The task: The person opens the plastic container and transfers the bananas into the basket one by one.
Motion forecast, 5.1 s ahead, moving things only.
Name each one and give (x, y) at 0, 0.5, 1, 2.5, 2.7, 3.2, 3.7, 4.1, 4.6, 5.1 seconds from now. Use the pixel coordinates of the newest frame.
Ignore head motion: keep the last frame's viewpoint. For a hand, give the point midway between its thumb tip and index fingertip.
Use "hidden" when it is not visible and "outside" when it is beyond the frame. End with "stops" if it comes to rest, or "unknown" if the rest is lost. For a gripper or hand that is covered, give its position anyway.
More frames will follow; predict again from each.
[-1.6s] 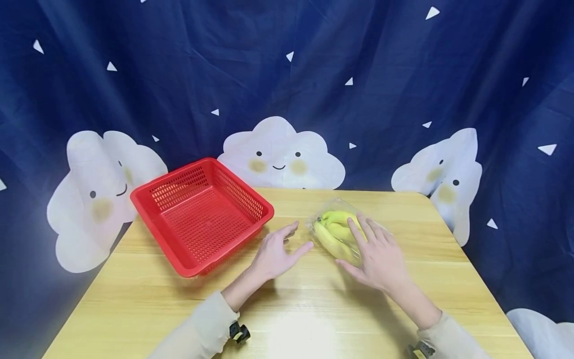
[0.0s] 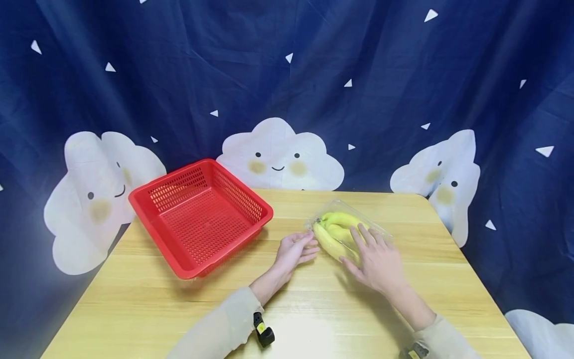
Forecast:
left hand: (310, 235) (315, 239) (318, 241) (319, 243) (317, 243) (313, 244) stops

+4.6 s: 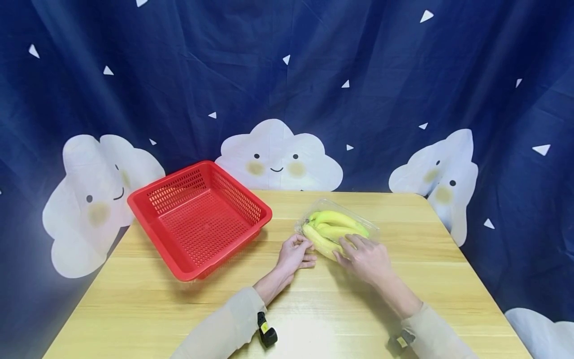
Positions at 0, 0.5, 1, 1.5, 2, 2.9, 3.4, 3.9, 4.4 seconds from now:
right hand: (336, 245) (336, 245) (337, 245) (337, 244) (349, 226) (357, 219) (363, 215) (369, 206) (377, 203)

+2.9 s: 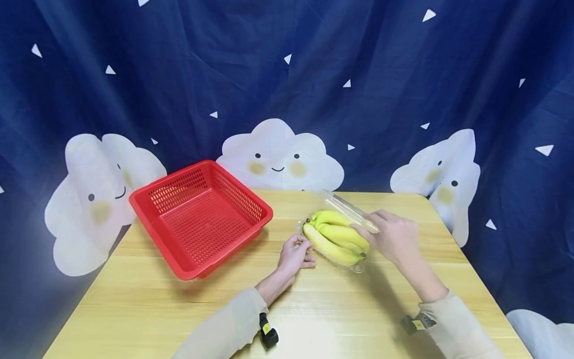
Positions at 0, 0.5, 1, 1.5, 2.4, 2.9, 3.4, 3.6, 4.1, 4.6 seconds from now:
right hand: (358, 219) (364, 215) (370, 206) (378, 203) (386, 194) (388, 188) (393, 186) (395, 187) (396, 189) (398, 191)

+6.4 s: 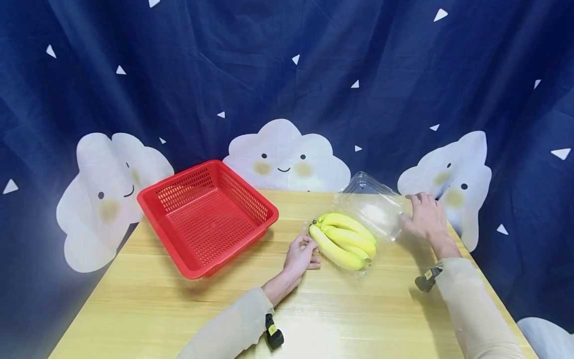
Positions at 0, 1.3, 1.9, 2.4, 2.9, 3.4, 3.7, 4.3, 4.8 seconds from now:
left hand: (316, 246) (316, 246) (315, 246) (316, 246) (315, 246) (316, 246) (316, 246) (315, 243) (306, 229)
right hand: (406, 204) (397, 211) (390, 218) (387, 231) (378, 246) (373, 264) stops

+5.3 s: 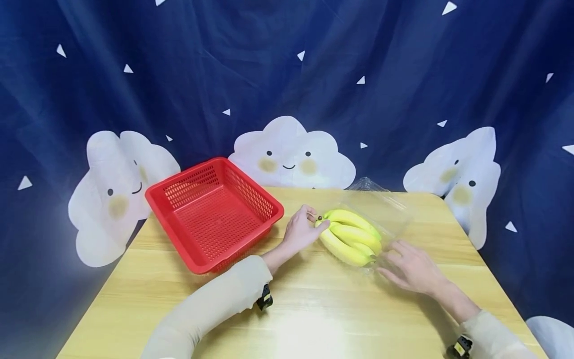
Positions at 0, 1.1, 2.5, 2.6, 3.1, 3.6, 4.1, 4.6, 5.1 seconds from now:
left hand: (322, 218) (345, 224) (360, 234) (360, 235) (361, 238) (360, 238) (362, 237) (357, 234) (348, 228)

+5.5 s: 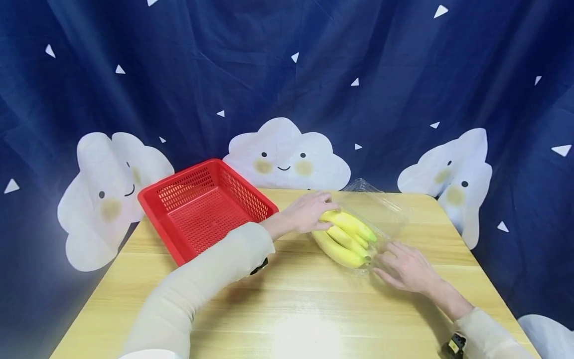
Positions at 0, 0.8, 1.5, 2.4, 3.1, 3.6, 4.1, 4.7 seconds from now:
yellow banana: (335, 217) (306, 201) (281, 196) (242, 196) (236, 209) (236, 213) (234, 216) (234, 217)
left hand: (335, 219) (306, 203) (278, 199) (238, 198) (231, 211) (230, 216) (228, 219) (228, 220)

